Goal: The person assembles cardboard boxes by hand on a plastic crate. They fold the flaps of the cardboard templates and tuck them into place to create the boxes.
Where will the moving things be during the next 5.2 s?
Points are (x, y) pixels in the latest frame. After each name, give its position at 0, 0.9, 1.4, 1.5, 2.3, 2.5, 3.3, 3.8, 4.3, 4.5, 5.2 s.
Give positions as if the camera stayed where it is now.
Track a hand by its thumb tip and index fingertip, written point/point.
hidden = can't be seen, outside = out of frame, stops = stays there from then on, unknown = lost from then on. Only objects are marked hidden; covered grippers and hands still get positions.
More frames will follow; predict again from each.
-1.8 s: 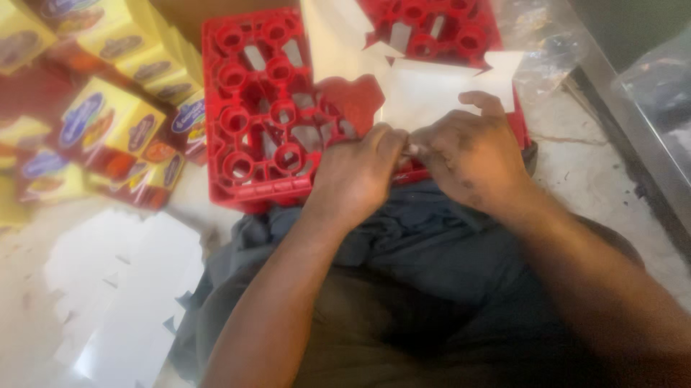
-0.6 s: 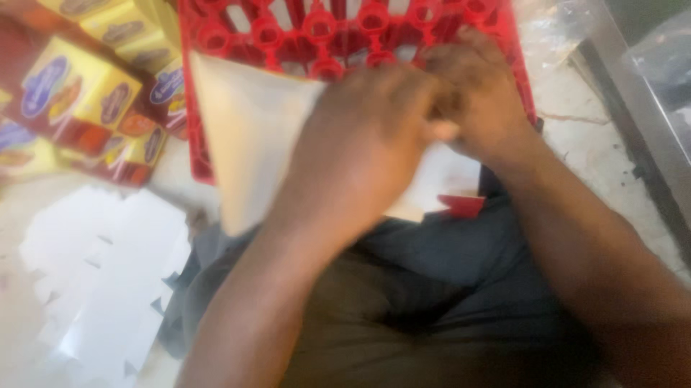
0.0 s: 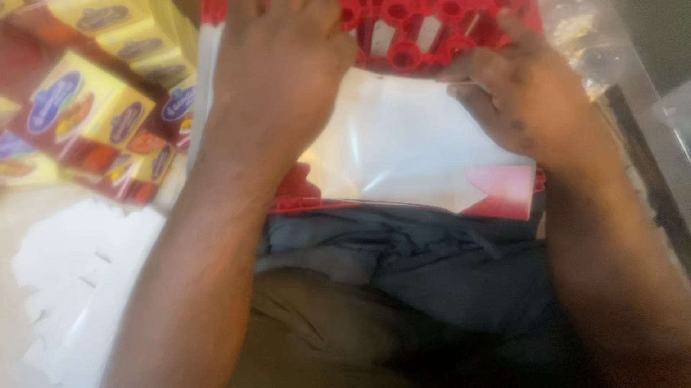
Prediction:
yellow and maroon cardboard box: (389, 140) (395, 154) (403, 126) (412, 121) (415, 169) (426, 152) (432, 192) (324, 83) (384, 69) (382, 66) (417, 50)
left hand: (327, 65)/(330, 63) (281, 103)/(271, 70) (319, 134)/(318, 92) (341, 132)/(336, 99) (376, 102)/(373, 84) (367, 60)/(356, 64) (415, 120)/(415, 114) (455, 108)/(407, 48) (404, 116)/(412, 67) (417, 120)/(420, 64) (405, 103)/(398, 86)
right hand: (457, 88)/(463, 73) (473, 87)/(482, 81) (478, 72)/(494, 56) (476, 77)/(489, 63) (465, 96)/(473, 85) (470, 88)/(467, 71) (453, 119)/(443, 113) (441, 103)/(429, 77) (438, 94)/(432, 66) (442, 89)/(435, 65) (455, 80)/(471, 52)

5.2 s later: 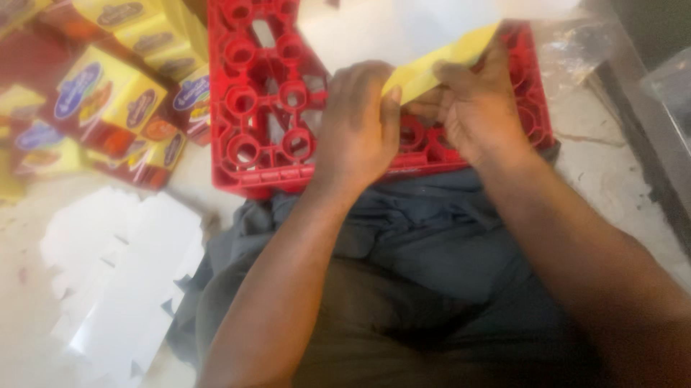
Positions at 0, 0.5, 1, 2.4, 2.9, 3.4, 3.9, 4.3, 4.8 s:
yellow and maroon cardboard box: (405, 32) (401, 35) (395, 32) (358, 34) (350, 34) (379, 37) (385, 34) (376, 30) (400, 22)
left hand: (393, 88)/(386, 71) (397, 100)/(393, 89) (398, 106)/(398, 91) (348, 69)/(304, 42) (339, 66)/(302, 48) (371, 75)/(316, 35) (384, 78)/(332, 39) (404, 82)/(377, 86) (401, 93)/(377, 42)
right hand: (446, 63)/(462, 32) (434, 80)/(460, 32) (426, 88)/(461, 20) (473, 33)/(477, 7) (407, 102)/(413, 99) (412, 87)/(427, 85) (410, 90)/(428, 70) (438, 57)/(455, 24) (434, 69)/outside

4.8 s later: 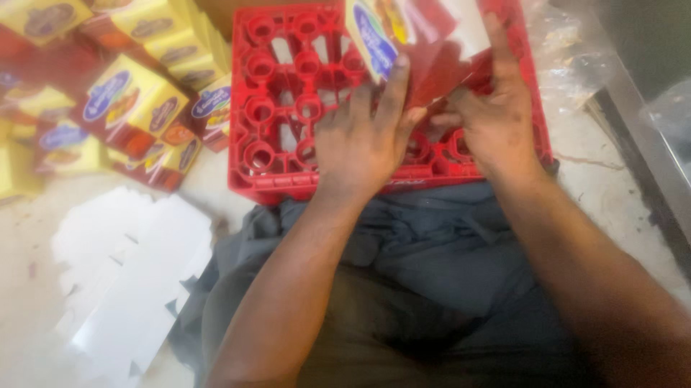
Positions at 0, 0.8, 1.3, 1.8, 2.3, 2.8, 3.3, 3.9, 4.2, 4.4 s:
yellow and maroon cardboard box: (421, 43) (400, 50) (411, 52) (418, 55) (471, 74) (434, 61) (418, 62) stops
left hand: (419, 109)/(399, 61) (403, 79)/(367, 65) (397, 89)/(380, 50) (390, 79)/(377, 60) (443, 141)/(452, 79) (445, 118)/(437, 74) (422, 111)/(428, 72) (424, 112)/(415, 98) stops
right hand: (450, 88)/(491, 18) (427, 118)/(447, 55) (418, 120)/(455, 69) (446, 95)/(473, 54) (496, 77)/(492, 45) (492, 60)/(478, 52) (478, 59)/(471, 35) stops

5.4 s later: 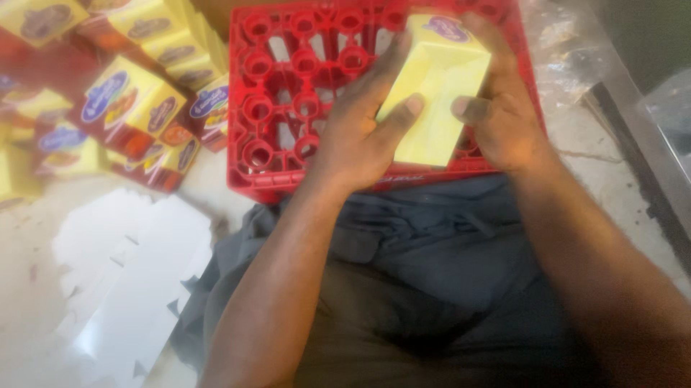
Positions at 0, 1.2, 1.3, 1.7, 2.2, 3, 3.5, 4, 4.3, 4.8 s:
yellow and maroon cardboard box: (432, 92) (425, 72) (416, 69) (404, 68) (413, 101) (439, 100) (403, 103) (419, 68) (400, 70) (192, 40)
left hand: (419, 103)/(401, 42) (394, 112)/(383, 80) (387, 103)/(374, 88) (383, 109)/(366, 98) (379, 93)/(358, 67) (436, 138)/(395, 64) (389, 108)/(364, 87) (393, 105)/(390, 96) (395, 124)/(383, 74) (207, 90)/(147, 57)
right hand: (459, 106)/(471, 28) (454, 108)/(455, 51) (447, 102)/(450, 56) (439, 102)/(434, 70) (454, 87)/(458, 64) (474, 112)/(487, 60) (448, 96)/(444, 73) (468, 90)/(458, 78) (440, 101)/(438, 81) (395, 145)/(399, 105)

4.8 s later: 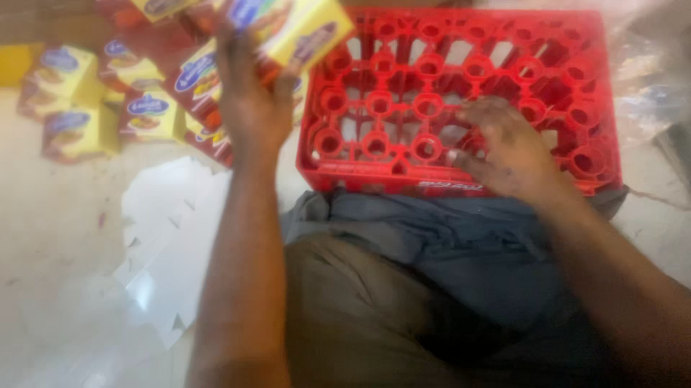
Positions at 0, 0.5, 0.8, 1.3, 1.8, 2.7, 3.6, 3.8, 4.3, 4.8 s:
yellow and maroon cardboard box: (279, 24) (164, 66) (175, 52) stops
flat white cardboard box template: (184, 253) (184, 253) (176, 260) (189, 283) (167, 288) (425, 63) (515, 84) (523, 85) (532, 82) (525, 62)
left hand: (287, 70)/(247, 31) (171, 104)/(100, 73) (235, 214)/(199, 201) (264, 258)/(252, 238) (167, 239)/(171, 247) (456, 171)/(451, 162) (434, 176)/(422, 152) (432, 159)/(430, 156) (432, 132)/(431, 122) (450, 144)/(439, 105)
right hand: (456, 149)/(466, 110) (449, 151)/(448, 133) (453, 148)/(455, 132) (441, 141)/(444, 129) (437, 141)/(440, 130) (514, 142)/(525, 111) (495, 173)/(492, 131) (483, 162)/(476, 134) (459, 147)/(460, 125) (426, 183)/(447, 109)

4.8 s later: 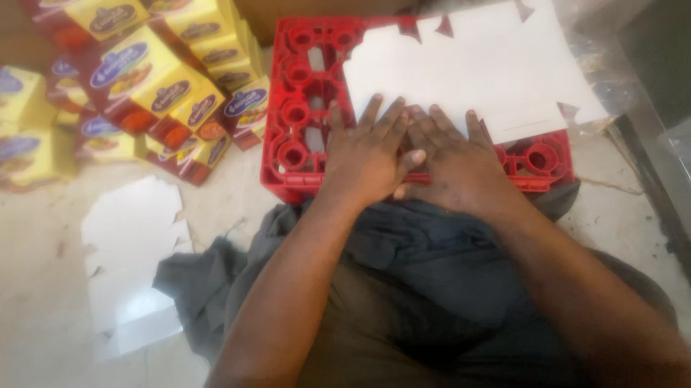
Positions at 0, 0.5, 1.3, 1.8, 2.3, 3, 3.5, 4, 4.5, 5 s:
flat white cardboard box template: (473, 78) (466, 68) (470, 72) (454, 98) (453, 100) (453, 93) (454, 96) (421, 96) (423, 88) (420, 87)
left hand: (416, 153)/(402, 116) (425, 155)/(393, 125) (386, 140)/(383, 118) (429, 165)/(409, 121) (420, 177)/(413, 129) (439, 175)/(420, 137) (446, 192)/(432, 133) (422, 157)/(402, 136) (419, 151)/(413, 133) (436, 180)/(409, 126)
right hand: (396, 193)/(410, 118) (433, 154)/(433, 115) (430, 149)/(435, 111) (424, 182)/(425, 130) (445, 143)/(445, 133) (436, 131)/(447, 101) (448, 134)/(450, 95) (477, 179)/(477, 118) (470, 121)/(471, 113) (433, 166)/(433, 115)

